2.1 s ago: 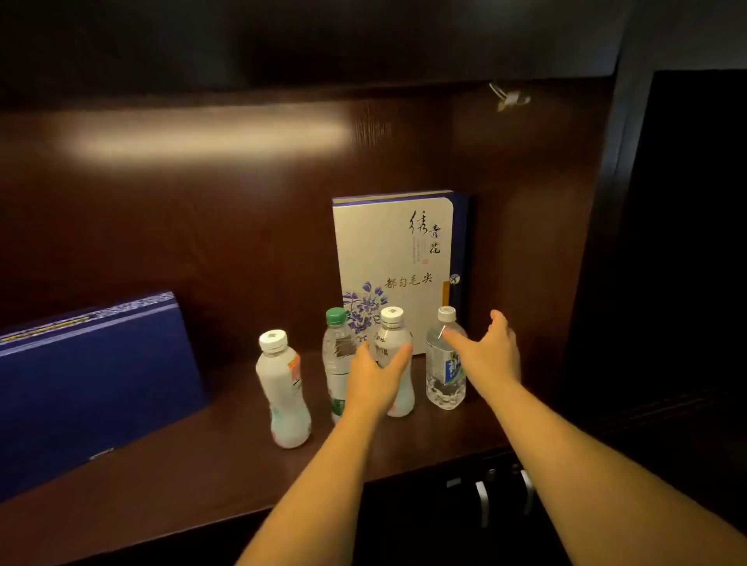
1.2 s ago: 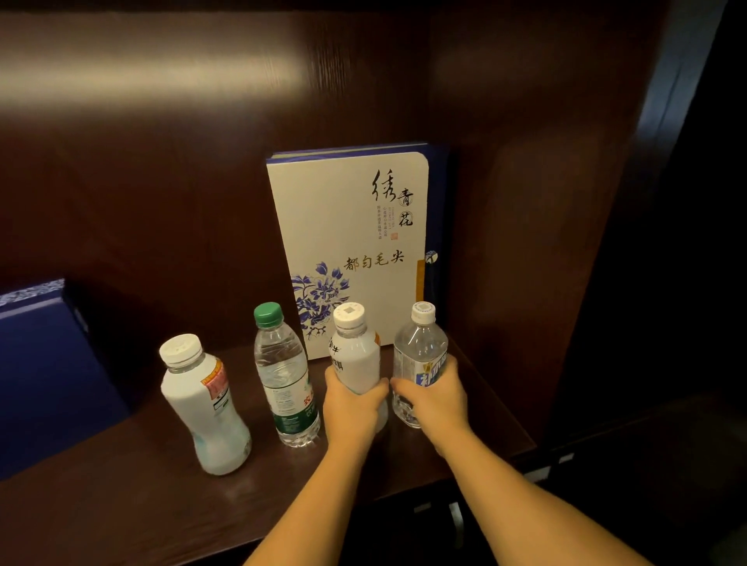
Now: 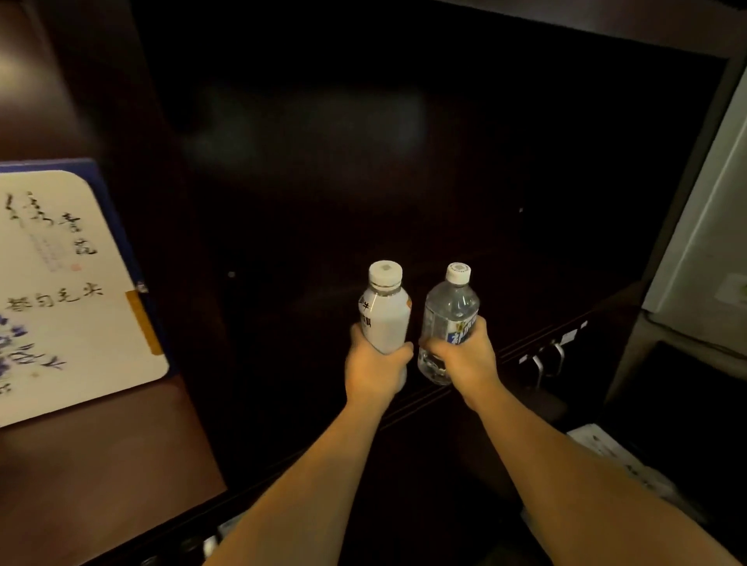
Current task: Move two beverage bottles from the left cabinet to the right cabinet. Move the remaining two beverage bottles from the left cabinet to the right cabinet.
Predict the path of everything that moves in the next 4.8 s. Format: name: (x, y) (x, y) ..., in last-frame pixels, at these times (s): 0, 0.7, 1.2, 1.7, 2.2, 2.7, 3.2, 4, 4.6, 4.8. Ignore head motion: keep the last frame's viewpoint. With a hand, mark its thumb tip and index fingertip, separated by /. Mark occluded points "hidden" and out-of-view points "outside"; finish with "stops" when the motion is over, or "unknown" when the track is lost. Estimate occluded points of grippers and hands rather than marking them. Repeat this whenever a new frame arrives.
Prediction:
clear bottle with white cap and blue label: (448, 323) (434, 307) stops
white drink bottle: outside outside outside outside outside outside outside (291, 330) (289, 341) (288, 342)
green-capped water bottle: outside outside outside outside outside outside outside (361, 335) (344, 326) (340, 325)
left hand: (413, 343)/(372, 324) (405, 328)/(371, 315) (403, 366)/(386, 351) outside outside outside outside (323, 348)/(291, 333) (317, 354)/(281, 337) (318, 358)/(281, 338)
right hand: (420, 342)/(452, 315) (415, 323)/(439, 301) (445, 325)/(455, 319) outside outside outside outside (333, 359)/(343, 340) (325, 352)/(338, 339) (321, 351)/(333, 344)

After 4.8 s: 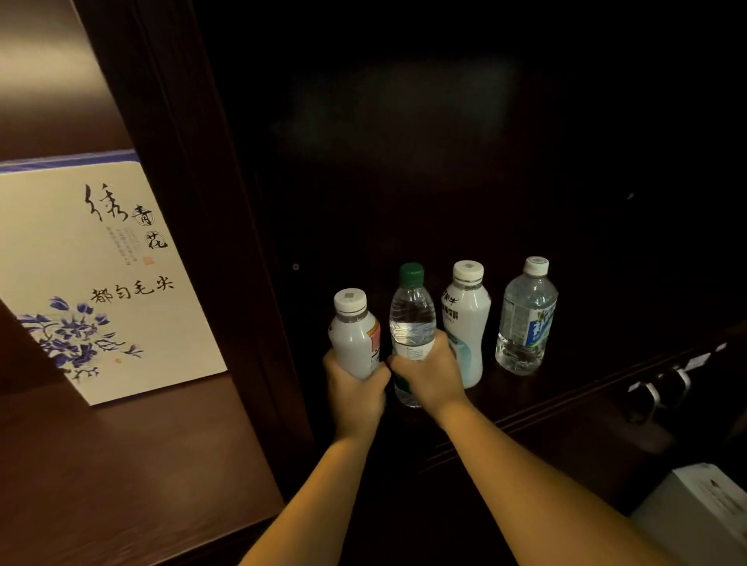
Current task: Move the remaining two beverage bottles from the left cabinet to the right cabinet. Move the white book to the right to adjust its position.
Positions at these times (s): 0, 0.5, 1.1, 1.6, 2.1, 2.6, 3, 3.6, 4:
white drink bottle: (355, 350) (356, 349) (353, 366) stops
white book-shaped box with blue flowers: (107, 278) (107, 278) (107, 278) (107, 278) (133, 277) (132, 273) (114, 282) (74, 320) (28, 359)
left hand: (387, 369)/(347, 343) (387, 368)/(339, 341) (284, 535)/(271, 505) (12, 334)/outside (81, 325)/(63, 302) (87, 328)/(78, 311) (70, 342)/(65, 323) (18, 397)/(11, 369) outside
right hand: (390, 363)/(403, 354) (382, 360)/(402, 344) (378, 399)/(385, 387) (141, 311)/(179, 280) (206, 309)/(221, 284) (204, 321)/(214, 298) (195, 335)/(201, 314) (175, 385)/(183, 357) (162, 426)/(173, 395)

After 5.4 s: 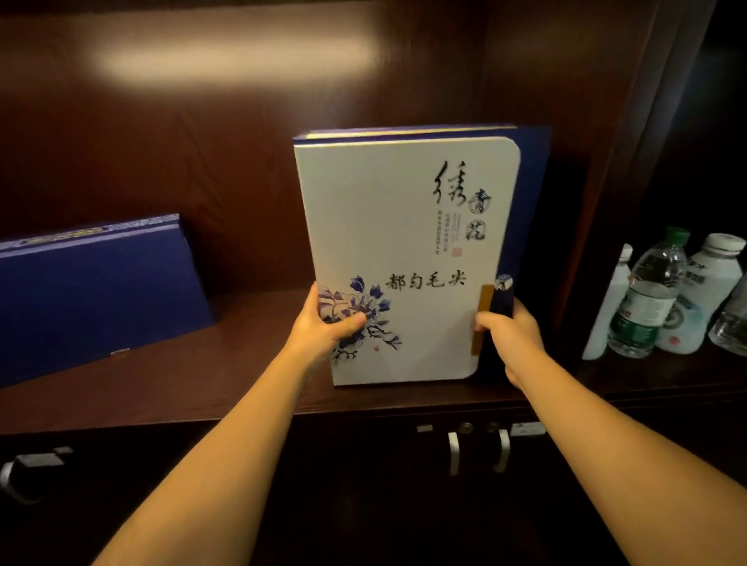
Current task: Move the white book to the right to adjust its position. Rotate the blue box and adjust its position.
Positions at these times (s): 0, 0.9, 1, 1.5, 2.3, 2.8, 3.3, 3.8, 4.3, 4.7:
white book-shaped box with blue flowers: (416, 259) hidden hidden hidden hidden hidden hidden (476, 260) stops
blue box with patterned stripe: (96, 298) (96, 298) (96, 298) (123, 306) (96, 307) (104, 335) (130, 331) (114, 322) (155, 326) (186, 326)
left hand: (364, 317)/(333, 287) outside outside outside outside (7, 290)/(47, 288) outside outside (45, 332)/(39, 315) (89, 333)/(76, 317)
right hand: (476, 321)/(481, 296) (101, 242)/(136, 223) (102, 241)/(138, 222) (104, 235)/(143, 226) outside (196, 308)/(177, 294) (204, 287)/(202, 295) (155, 299)/(194, 291) (212, 303)/(252, 289) (267, 303)/(297, 291)

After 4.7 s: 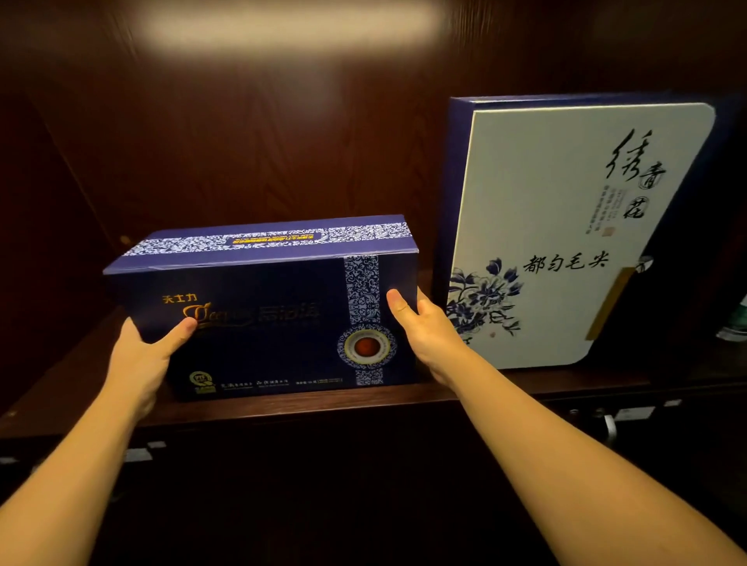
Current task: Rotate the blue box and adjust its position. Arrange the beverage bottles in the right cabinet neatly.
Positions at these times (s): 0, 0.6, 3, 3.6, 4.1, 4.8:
blue box with patterned stripe: (271, 313) (269, 311) (414, 306) hidden hidden hidden
left hand: (189, 321)/(165, 304) (188, 319)/(169, 301) (599, 415)/(604, 396) outside/(729, 188) outside/(726, 217) outside/(730, 217)
right hand: (388, 287)/(400, 275) (387, 287)/(399, 273) outside outside outside outside

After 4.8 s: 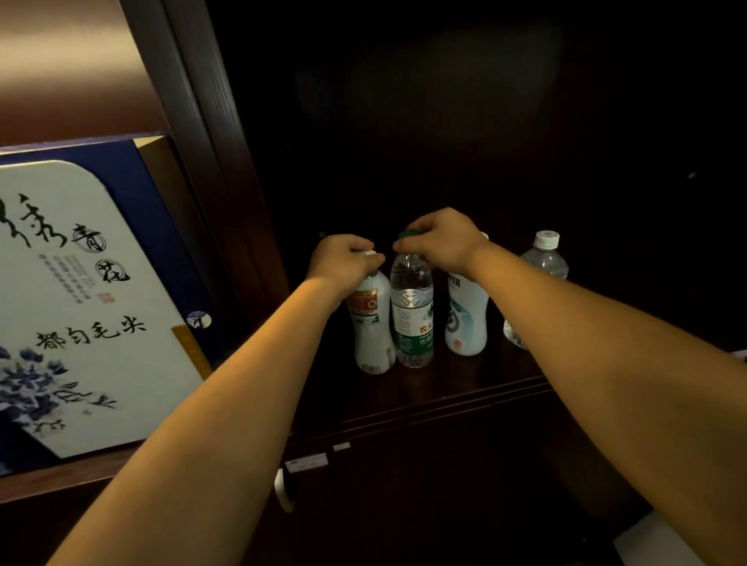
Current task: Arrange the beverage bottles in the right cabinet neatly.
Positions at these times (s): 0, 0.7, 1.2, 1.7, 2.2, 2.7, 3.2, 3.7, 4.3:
white drink bottle: (467, 301) (467, 301) (467, 301) (467, 301) (467, 301) (467, 301) (467, 301) (470, 293) (479, 291)
clear bottle with white cap and blue label: (540, 274) (540, 274) (540, 274) (540, 274) (540, 274) (540, 274) (540, 274) (538, 292) (533, 290)
white drink bottle: (371, 315) (364, 314) (364, 312) (362, 308) (362, 309) (363, 309) (354, 290) stops
left hand: (383, 256)/(371, 243) (375, 253)/(355, 238) (365, 256)/(364, 239) (363, 251)/(360, 238) (364, 250)/(361, 237) (364, 250)/(361, 236) (496, 216)/(484, 190) (488, 246)/(488, 225) (505, 240)/(484, 222)
right hand: (394, 244)/(400, 240) (392, 242)/(411, 244) (393, 241)/(408, 242) (392, 242)/(404, 241) (387, 241)/(411, 242) (388, 240)/(406, 241) (546, 190)/(541, 196) (535, 240)/(538, 223) (527, 241)/(530, 240)

